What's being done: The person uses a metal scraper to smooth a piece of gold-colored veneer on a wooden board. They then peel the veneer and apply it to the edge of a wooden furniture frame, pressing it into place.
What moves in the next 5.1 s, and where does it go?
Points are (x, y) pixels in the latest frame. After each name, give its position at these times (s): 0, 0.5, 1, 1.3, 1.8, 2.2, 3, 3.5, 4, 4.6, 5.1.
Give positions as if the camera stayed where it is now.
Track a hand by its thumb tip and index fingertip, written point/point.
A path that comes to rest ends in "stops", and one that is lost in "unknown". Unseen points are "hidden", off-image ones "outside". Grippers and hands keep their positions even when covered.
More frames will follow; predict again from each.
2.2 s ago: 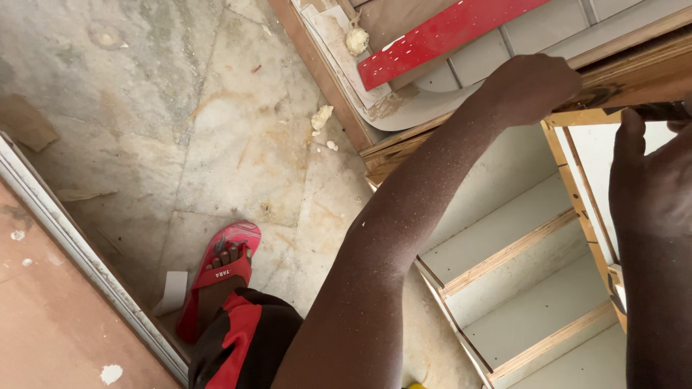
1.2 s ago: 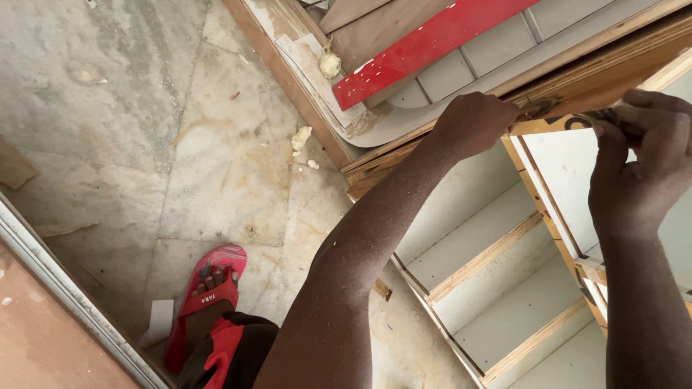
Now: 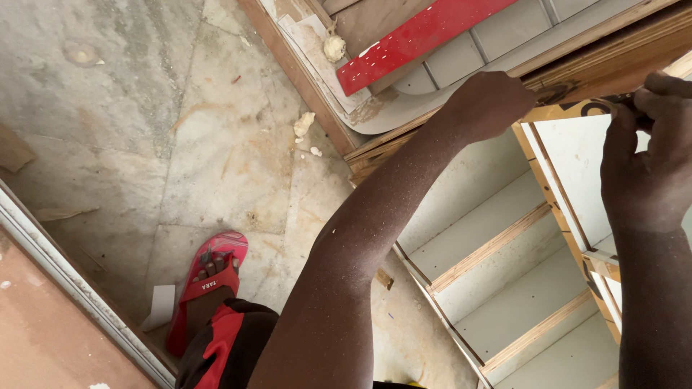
left hand: (507, 108)/(512, 111) (514, 107)/(514, 112) (517, 100)/(508, 107) (513, 104)/(522, 105) (536, 112)/(532, 104) (548, 115)/(540, 106) (543, 119)/(530, 108) (545, 118)/(535, 108) (548, 117)/(537, 110) (548, 115)/(542, 109) (530, 117)/(529, 108)
right hand: (624, 98)/(641, 102) (625, 98)/(641, 97) (622, 115)/(627, 109) (635, 99)/(644, 104) (659, 106)/(663, 100) (661, 122)/(676, 102) (659, 116)/(675, 101) (662, 114)/(675, 100) (661, 113)/(675, 102) (657, 109)/(678, 104) (655, 110)/(675, 104)

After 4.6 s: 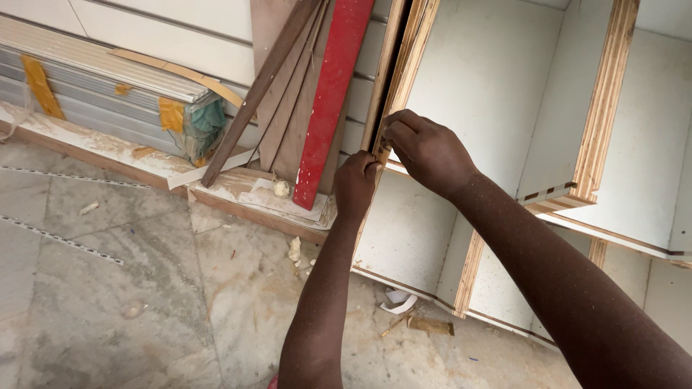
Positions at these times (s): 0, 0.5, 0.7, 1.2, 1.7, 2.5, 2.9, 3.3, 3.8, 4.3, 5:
small thin metal blade: hidden hidden (371, 171) (368, 170) (370, 175) (370, 175) (369, 174) (369, 175) (370, 175) (368, 177) (393, 188)
right hand: (389, 142)/(393, 134) (389, 142)/(393, 134) (389, 142)/(392, 134) (383, 143)/(386, 123) (381, 145)/(379, 134) stops

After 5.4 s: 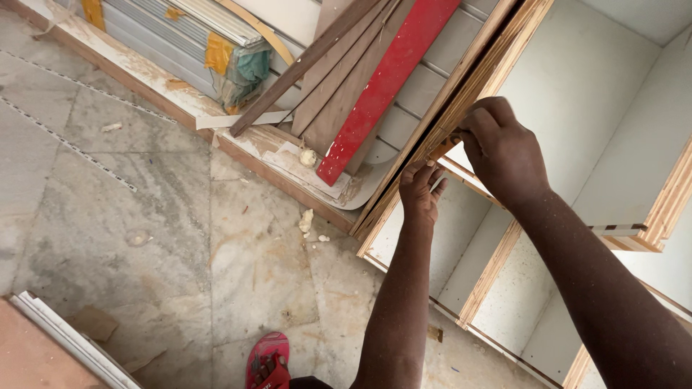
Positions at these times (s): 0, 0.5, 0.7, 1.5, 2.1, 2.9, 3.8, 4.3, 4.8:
gold veneer strip with black print: (448, 144) (514, 192) (582, 249) outside outside outside outside outside outside
small thin metal blade: (437, 184) (473, 208) hidden hidden hidden hidden hidden hidden hidden
left hand: (432, 162)/(425, 164) (446, 184)/(466, 179) (586, 239)/(590, 234) outside outside outside outside outside outside
right hand: (462, 131)/(470, 125) (571, 215)/(583, 219) (588, 306)/(591, 310) outside outside outside outside outside outside

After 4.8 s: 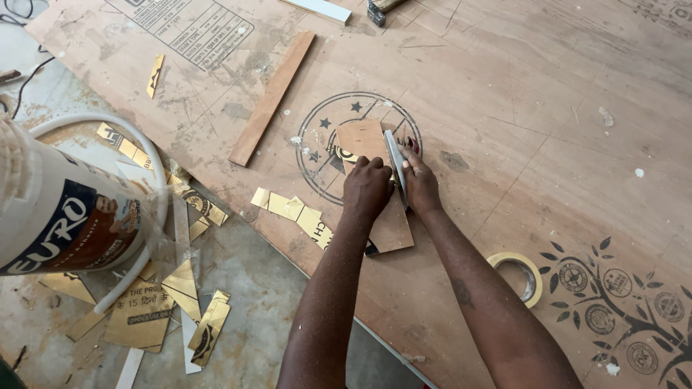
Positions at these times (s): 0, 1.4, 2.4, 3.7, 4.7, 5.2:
metal scraper tool with red grip: (399, 168) (394, 154) (396, 163) (396, 159) (397, 160) (397, 166)

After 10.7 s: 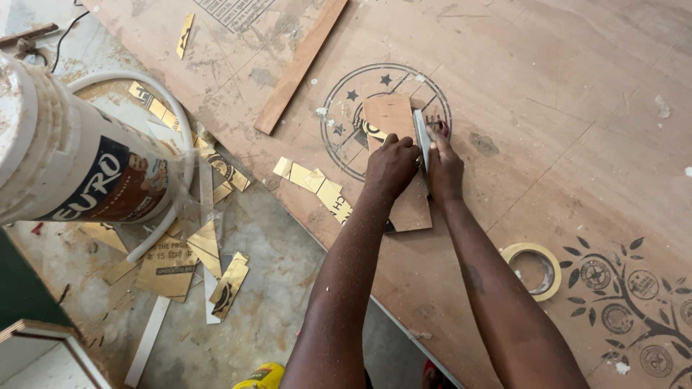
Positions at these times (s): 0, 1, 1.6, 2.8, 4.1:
gold veneer strip with black print: (384, 137) (383, 138) (383, 137) outside hidden
left hand: (414, 160)/(414, 157) (412, 161)/(415, 157) (414, 161)/(416, 157) outside/(141, 355) unknown
right hand: (433, 145)/(429, 130) (434, 150)/(432, 136) (433, 157)/(429, 141) (434, 149)/(437, 144) unknown

